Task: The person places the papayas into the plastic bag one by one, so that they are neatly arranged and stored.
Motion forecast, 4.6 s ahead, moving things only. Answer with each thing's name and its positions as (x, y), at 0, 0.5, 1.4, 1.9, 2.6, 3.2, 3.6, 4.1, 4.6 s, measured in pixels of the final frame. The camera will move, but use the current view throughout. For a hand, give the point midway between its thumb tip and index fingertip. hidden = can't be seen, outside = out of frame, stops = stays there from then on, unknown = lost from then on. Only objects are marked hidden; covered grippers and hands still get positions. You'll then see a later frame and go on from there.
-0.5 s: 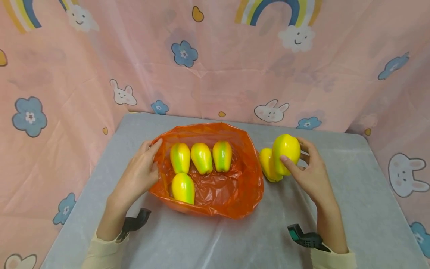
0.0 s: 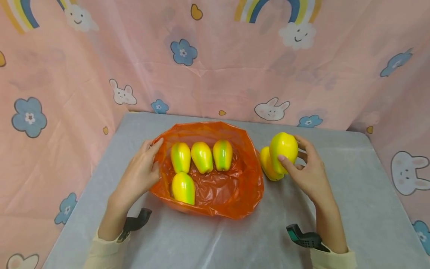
yellow-green papaya: (284, 152) (281, 151) (261, 148) (237, 146) (204, 159) (194, 166) (200, 176) (203, 186) (204, 188)
right hand: (292, 145) (287, 145) (270, 143) (245, 142) (207, 153) (198, 161) (204, 170) (207, 180) (208, 183)

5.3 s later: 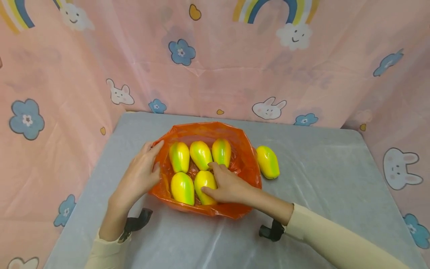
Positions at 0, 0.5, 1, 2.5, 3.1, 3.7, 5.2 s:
right hand: (211, 176) (216, 171) (234, 165) (274, 148) (271, 152) (270, 156) (273, 153)

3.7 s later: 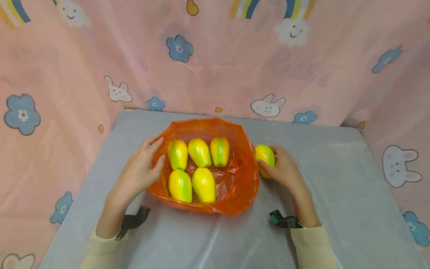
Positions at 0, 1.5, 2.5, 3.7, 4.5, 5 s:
yellow-green papaya: (265, 161) (265, 154) (268, 144) (215, 156) (220, 171) (222, 178)
right hand: (269, 154) (272, 150) (276, 138) (223, 150) (227, 163) (228, 170)

